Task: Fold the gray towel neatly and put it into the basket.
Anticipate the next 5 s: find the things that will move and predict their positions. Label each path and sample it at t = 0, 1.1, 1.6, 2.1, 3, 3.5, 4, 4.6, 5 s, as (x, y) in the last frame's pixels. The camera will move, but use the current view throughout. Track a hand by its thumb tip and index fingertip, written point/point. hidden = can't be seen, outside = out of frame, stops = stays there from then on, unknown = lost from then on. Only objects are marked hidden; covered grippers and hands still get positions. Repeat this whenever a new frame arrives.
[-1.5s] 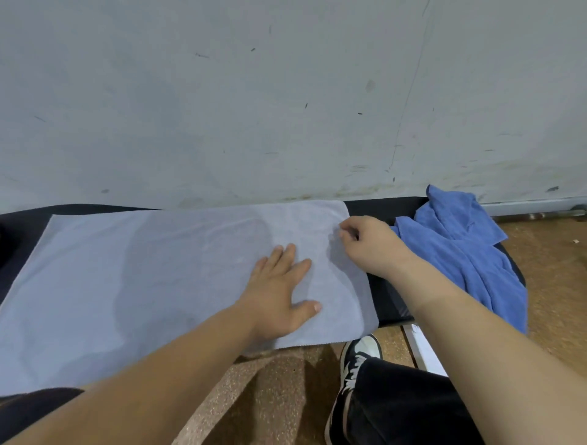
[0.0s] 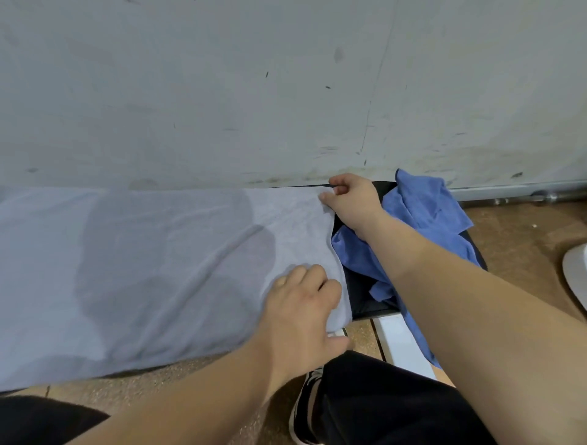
gray towel: (156, 275) (132, 276) (102, 289) (57, 297) (65, 296) (82, 293) (107, 293) stops
left hand: (349, 343)/(329, 311) (309, 305)/(299, 275) (32, 328)/(52, 325) outside outside outside outside outside outside
right hand: (323, 194)/(330, 182) (348, 161)/(359, 156) (159, 144)/(158, 122) (14, 168)/(15, 155) (31, 199)/(32, 182) (108, 280)/(159, 228) (94, 186)/(101, 187) (110, 186)/(113, 191) (114, 177)/(116, 181)

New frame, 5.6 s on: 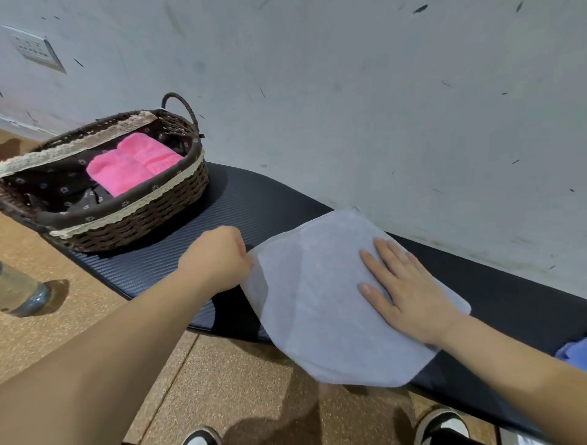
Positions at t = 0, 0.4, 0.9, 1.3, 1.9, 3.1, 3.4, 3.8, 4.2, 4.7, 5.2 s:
gray towel: (339, 298) (373, 309) (387, 304) (397, 304) (399, 306) (392, 319) (385, 315) (383, 313) (376, 311) (369, 306) (423, 325)
left hand: (245, 256)/(238, 258) (356, 313)/(342, 285) (371, 314)/(366, 258) (349, 349)/(353, 297) (323, 343)/(346, 312) (323, 268)/(301, 282) (315, 255)/(300, 268) (325, 264)/(308, 240) (323, 275)/(303, 271) (321, 250)/(310, 258) (437, 271)/(422, 268)
right hand: (367, 286)/(364, 250) (395, 314)/(417, 282) (406, 334)/(419, 292) (423, 356)/(426, 300) (435, 399)/(426, 339) (465, 295)/(470, 313) (463, 289)/(463, 301) (459, 281)/(467, 288) (414, 315)/(420, 275) (415, 306)/(422, 274) (455, 294)/(453, 318)

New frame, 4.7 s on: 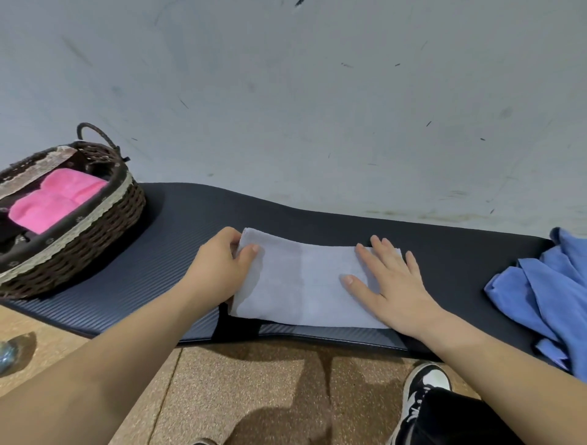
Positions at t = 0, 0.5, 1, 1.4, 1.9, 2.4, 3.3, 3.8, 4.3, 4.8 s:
gray towel: (310, 284) (366, 288) (388, 289) (369, 283) (363, 278) (348, 274) (370, 276) (374, 275) (331, 264) (86, 225)
left hand: (254, 243)/(246, 253) (354, 237)/(342, 239) (385, 261)/(376, 250) (353, 284)/(342, 258) (338, 270)/(314, 253) (317, 253)/(307, 249) (363, 278)/(356, 257) (378, 294)/(360, 259) (316, 261)/(307, 243) (110, 209)/(107, 205)
right hand: (350, 275)/(357, 244) (384, 255)/(386, 276) (393, 255)/(390, 272) (376, 266)/(390, 276) (363, 278)/(369, 237) (347, 303)/(356, 244) (378, 257)/(373, 269) (374, 260)/(371, 235) (349, 266)/(344, 246) (185, 231)/(193, 244)

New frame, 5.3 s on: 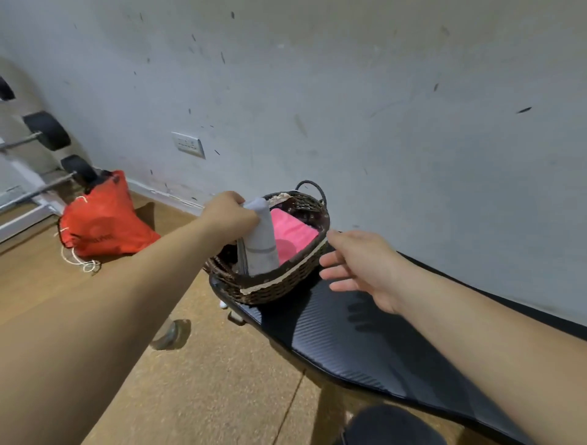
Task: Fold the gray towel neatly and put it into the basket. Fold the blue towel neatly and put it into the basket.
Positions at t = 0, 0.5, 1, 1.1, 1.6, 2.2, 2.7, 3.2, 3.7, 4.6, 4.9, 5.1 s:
gray towel: (259, 239) (248, 261) (263, 264) (259, 263) (239, 253) stops
blue towel: outside outside outside outside outside outside outside outside outside outside outside (538, 375)
left hand: (251, 218)/(248, 216) (229, 235)/(228, 229) (272, 269)/(252, 259) (276, 262)/(259, 253) (448, 283)/(444, 294) outside outside outside outside (492, 300)/(450, 288) (400, 265)/(405, 266) (376, 253)/(386, 255)
right hand: (328, 232)/(323, 243) (304, 241)/(301, 246) (322, 243)/(318, 252) (331, 244)/(327, 252) (485, 290)/(471, 300) outside outside outside outside outside outside (556, 303)/(565, 314)

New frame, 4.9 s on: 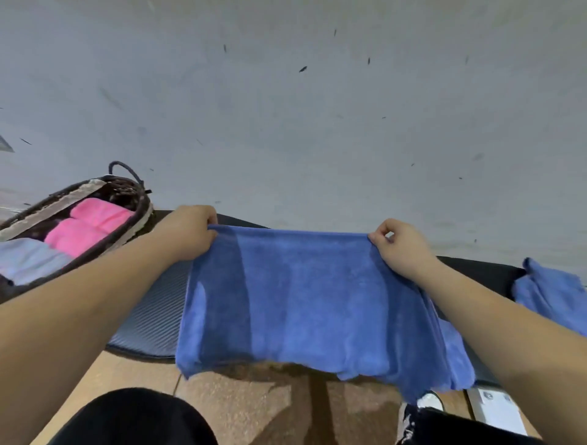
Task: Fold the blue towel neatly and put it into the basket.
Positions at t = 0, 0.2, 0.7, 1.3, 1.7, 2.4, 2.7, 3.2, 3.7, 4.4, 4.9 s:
blue towel: (316, 303) (302, 295) (292, 299) (315, 304) (360, 299) (453, 313) (432, 314) (417, 297) (438, 300) (539, 333) (437, 323)
left hand: (210, 231)/(212, 232) (201, 225)/(215, 225) (289, 284)/(263, 253) (274, 294)/(254, 261) (397, 300)/(393, 277) (436, 242)/(437, 248) (441, 264)/(435, 242) (453, 310)/(441, 273) (471, 267)/(449, 278) (490, 245)/(488, 250) (381, 218)/(372, 223)
right hand: (371, 233)/(377, 243) (349, 235)/(354, 242) (322, 279)/(330, 260) (359, 303)/(357, 280) (429, 312)/(437, 304) (456, 300)/(454, 313) (494, 300)/(488, 302) (468, 312)/(473, 306) (479, 340)/(490, 347) (545, 315)/(557, 333) (417, 294)/(432, 313)

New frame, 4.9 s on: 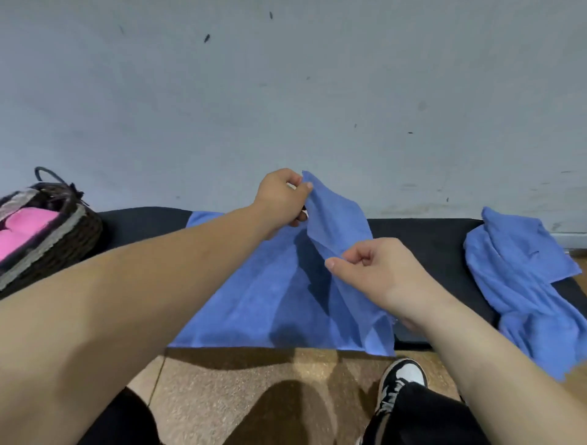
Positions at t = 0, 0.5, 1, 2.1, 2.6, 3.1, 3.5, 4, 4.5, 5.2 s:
blue towel: (293, 284) (236, 264) (234, 281) (242, 297) (242, 296) (242, 293) (237, 292) (233, 294) (231, 291) (245, 283)
left hand: (307, 184)/(301, 192) (176, 217)/(176, 227) (160, 226)/(158, 222) (188, 291)/(177, 280) (180, 299)/(168, 298) (175, 296)/(159, 296) (162, 293)/(149, 298) (161, 307)/(153, 309) (143, 280)/(135, 271) (219, 290)/(212, 256)
right hand: (330, 259)/(350, 278) (166, 279)/(186, 283) (171, 266)/(172, 274) (233, 238)/(240, 236) (234, 218)/(239, 219) (232, 215)/(242, 218) (237, 206)/(242, 213) (228, 232)/(238, 223) (271, 261)/(285, 234) (282, 256)/(302, 230)

